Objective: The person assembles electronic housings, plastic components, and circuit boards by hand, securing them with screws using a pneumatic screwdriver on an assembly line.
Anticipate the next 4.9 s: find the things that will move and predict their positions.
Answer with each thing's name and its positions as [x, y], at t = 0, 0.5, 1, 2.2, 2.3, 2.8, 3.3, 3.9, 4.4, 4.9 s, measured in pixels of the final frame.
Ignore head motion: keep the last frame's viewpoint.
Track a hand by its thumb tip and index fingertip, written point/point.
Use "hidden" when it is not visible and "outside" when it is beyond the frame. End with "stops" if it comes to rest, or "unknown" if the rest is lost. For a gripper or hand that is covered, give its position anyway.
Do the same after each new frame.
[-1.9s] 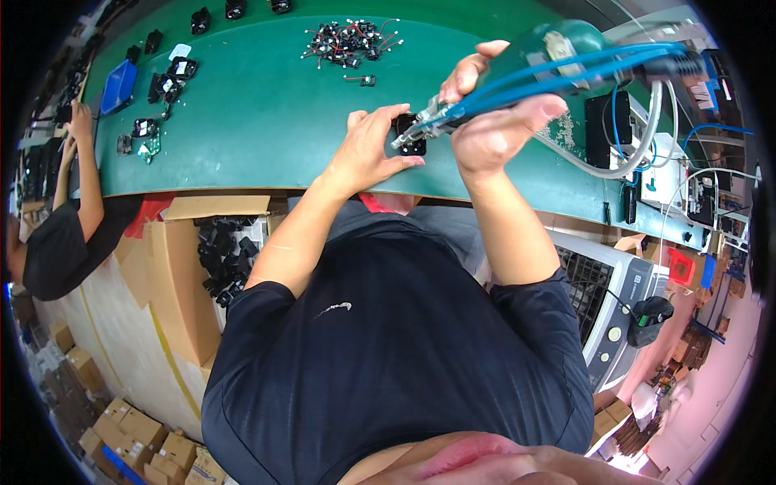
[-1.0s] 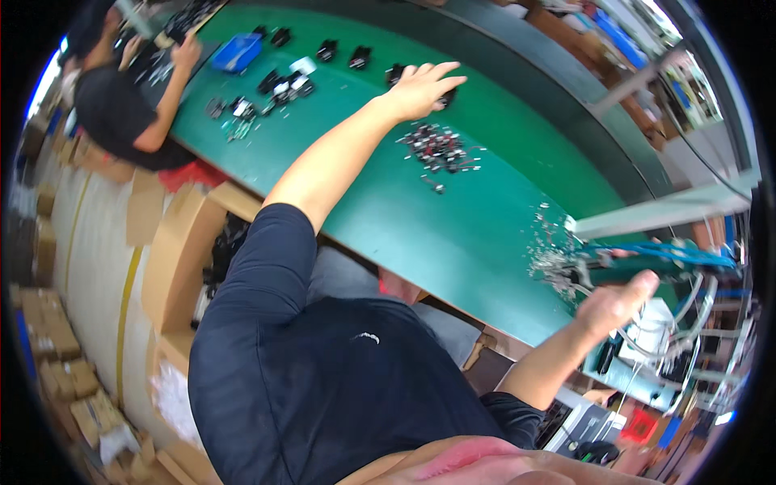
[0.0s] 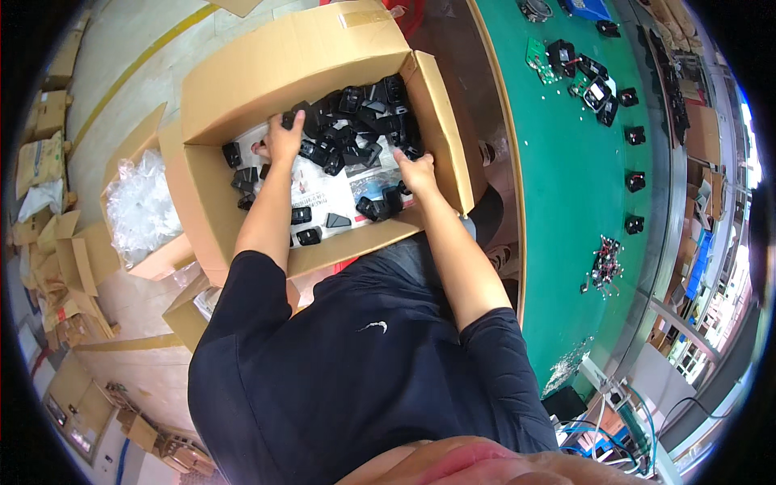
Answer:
bunch of black plastic housings: [352, 136] [357, 147] [360, 190] [362, 200] [364, 202] [369, 205] [369, 207] [358, 188] [591, 153] [590, 174]
left hand: [301, 114]/[278, 112] [334, 141]/[315, 135] [341, 172]/[333, 169] [346, 190]/[347, 191] [347, 187]/[350, 190] [359, 175]/[373, 188] [359, 178]/[377, 189] [340, 158]/[356, 164] [602, 134]/[608, 127] [587, 167]/[597, 146]
right hand: [391, 152]/[423, 149] [381, 123]/[408, 125] [353, 165]/[364, 158] [376, 172]/[391, 179] [373, 172]/[387, 183] [367, 189]/[384, 194] [382, 231]/[382, 190] [368, 220]/[373, 174] [555, 167]/[600, 147] [565, 170]/[607, 170]

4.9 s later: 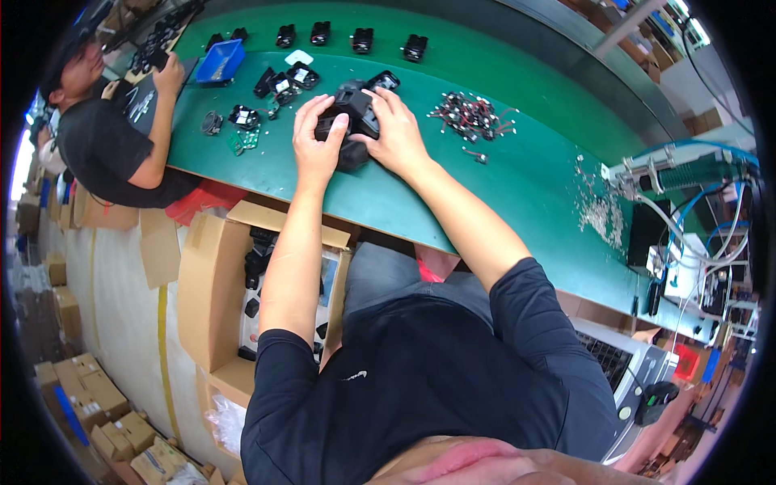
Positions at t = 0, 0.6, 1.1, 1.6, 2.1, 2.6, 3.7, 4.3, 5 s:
green pneumatic screwdriver: [685, 176] [685, 176] [685, 176] [685, 176] [685, 176] [685, 176] [685, 176] [653, 200] [650, 197]
black plastic housing: hidden [317, 126] [458, 167] [519, 193] [519, 212] [530, 208] [532, 200] stops
small circuit board with red wire: [481, 158] [474, 158] [505, 194] [526, 253] [529, 238] [536, 214] [531, 205] stops
left hand: [344, 120]/[329, 102] [336, 120]/[310, 104] [433, 118]/[469, 145] [505, 195]/[528, 186] [510, 204]/[533, 207] [518, 236]/[537, 185] [520, 224]/[537, 184] [518, 226]/[523, 200] [517, 230]/[520, 204]
right hand: [355, 136]/[364, 91] [449, 153]/[460, 139] [497, 197]/[501, 185] [520, 260]/[524, 255] [526, 246]/[530, 239] [533, 223]/[537, 217] [599, 222]/[621, 211] [709, 227]/[679, 154] [706, 224]/[663, 150]

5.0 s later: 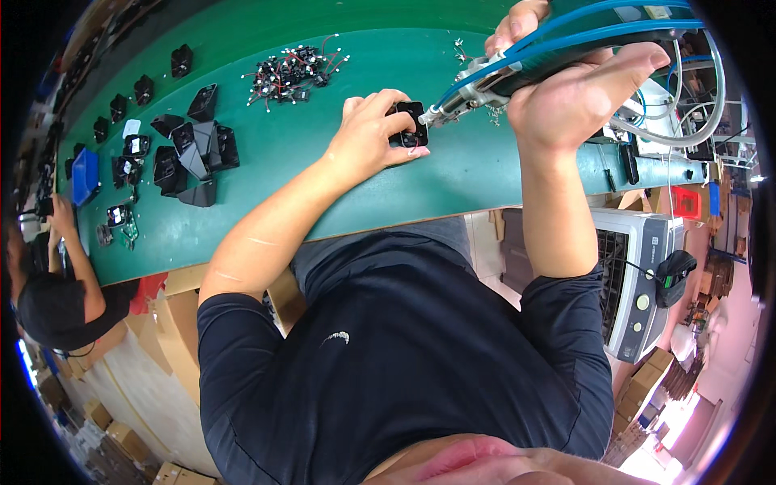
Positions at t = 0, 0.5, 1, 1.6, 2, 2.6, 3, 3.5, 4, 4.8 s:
green pneumatic screwdriver: [564, 51] [610, 22] [626, 31] [644, 52] [649, 62] [651, 66] [653, 67] [656, 72] [654, 77] [652, 82]
left hand: [419, 158]/[408, 128] [424, 127]/[421, 119] [431, 90]/[443, 88] [439, 87]/[455, 94] [446, 93]/[458, 101] [447, 89]/[463, 91] [448, 76]/[462, 84] [455, 78]/[469, 86] [458, 90]/[465, 94] [468, 92]/[482, 93]
right hand: [679, 71]/outside [719, 99]/outside [725, 114]/outside [723, 134]/outside [721, 147]/[640, 3] [716, 158]/[646, 13] [714, 157]/[643, 11] [716, 156]/[648, 15] [719, 171]/[654, 22] [711, 179]/[643, 25]

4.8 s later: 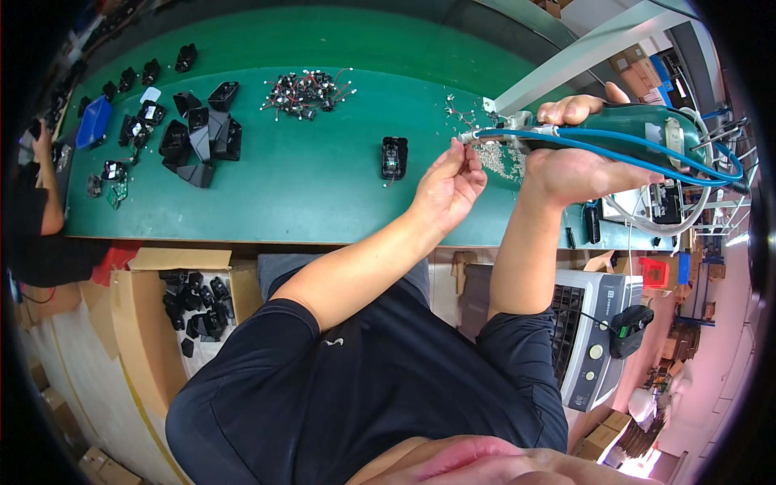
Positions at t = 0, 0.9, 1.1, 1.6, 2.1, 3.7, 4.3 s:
green pneumatic screwdriver: [606, 133] [604, 135] [609, 130] [552, 122] [546, 110] [548, 111] [507, 113]
left hand: [450, 140]/[462, 143] [449, 147]/[461, 151] [468, 165]/[482, 174] [362, 184]/[405, 148] [394, 182]/[408, 142] [392, 189]/[395, 167] [397, 191]/[398, 168]
right hand: [658, 209]/[604, 85] [660, 200]/[598, 86] [671, 192]/[606, 81] [615, 155]/[535, 79] [612, 136]/[546, 68] [651, 134]/[567, 45] [613, 132]/[516, 50]

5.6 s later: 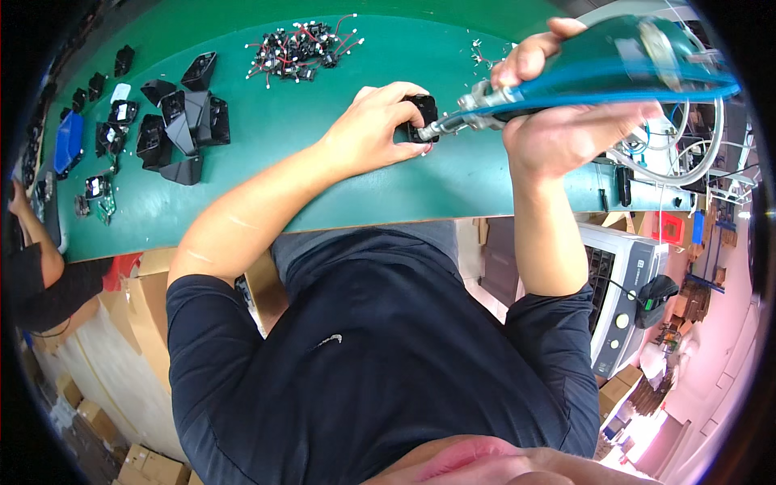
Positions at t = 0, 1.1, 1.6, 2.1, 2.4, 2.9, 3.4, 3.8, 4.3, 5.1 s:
green pneumatic screwdriver: [582, 78] [571, 68] [612, 37] [640, 67] [673, 55] stops
black plastic housing: [420, 119] [419, 123] [412, 119] outside outside stops
black plastic housing: hidden hidden hidden hidden hidden [214, 122] [307, 141] [371, 113] [386, 118] [390, 114]
small circuit board with red wire: hidden hidden hidden hidden hidden hidden [397, 118] [418, 140] [445, 145] [461, 150]
left hand: [422, 153]/[419, 126] [421, 154]/[426, 98] [411, 144]/[417, 84] [286, 2]/outside [223, 33]/outside [223, 151]/[213, 87] [310, 165]/[327, 109] [371, 145]/[389, 105] [368, 139]/[398, 103] [394, 149]/[396, 94]
right hand: [669, 165]/[565, 21] [644, 112]/[544, 12] unknown

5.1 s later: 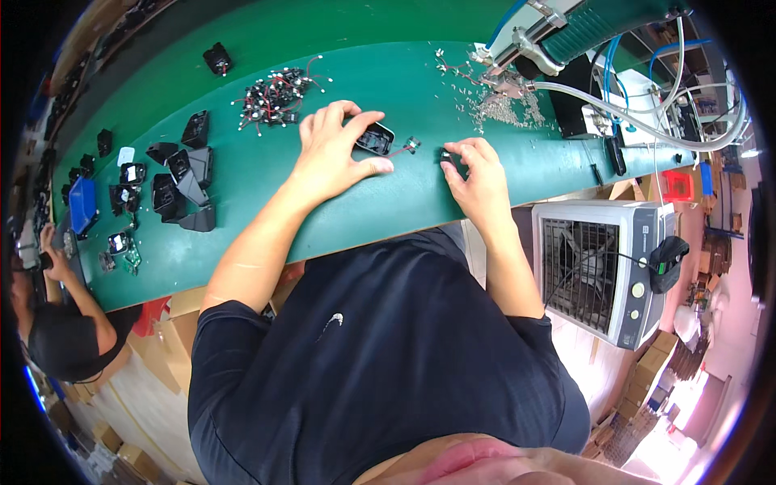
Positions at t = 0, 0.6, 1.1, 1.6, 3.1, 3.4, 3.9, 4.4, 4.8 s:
green pneumatic screwdriver: [588, 27] [588, 27] [588, 27] [588, 27] [544, 72] [533, 78] [530, 79] [533, 80] [549, 69]
black plastic housing: [375, 138] [338, 154] [359, 149] [384, 151] stops
small circuit board with red wire: [447, 158] [434, 157] [405, 165] [388, 159] stops
left hand: [385, 170]/[377, 119] [342, 176]/[364, 125] [367, 173]/[370, 124] [382, 179]/[393, 124] [392, 179]/[383, 152] [393, 180]/[384, 152] [394, 178]/[384, 152] [394, 179]/[383, 152] [390, 177]/[385, 134]
right hand: [448, 165]/[452, 146] [447, 165]/[441, 156] [411, 169]/[411, 158] [397, 167]/[397, 158] [654, 93]/outside [621, 125]/[488, 28] [627, 124]/[491, 26] [620, 141]/[489, 34] [667, 128]/outside

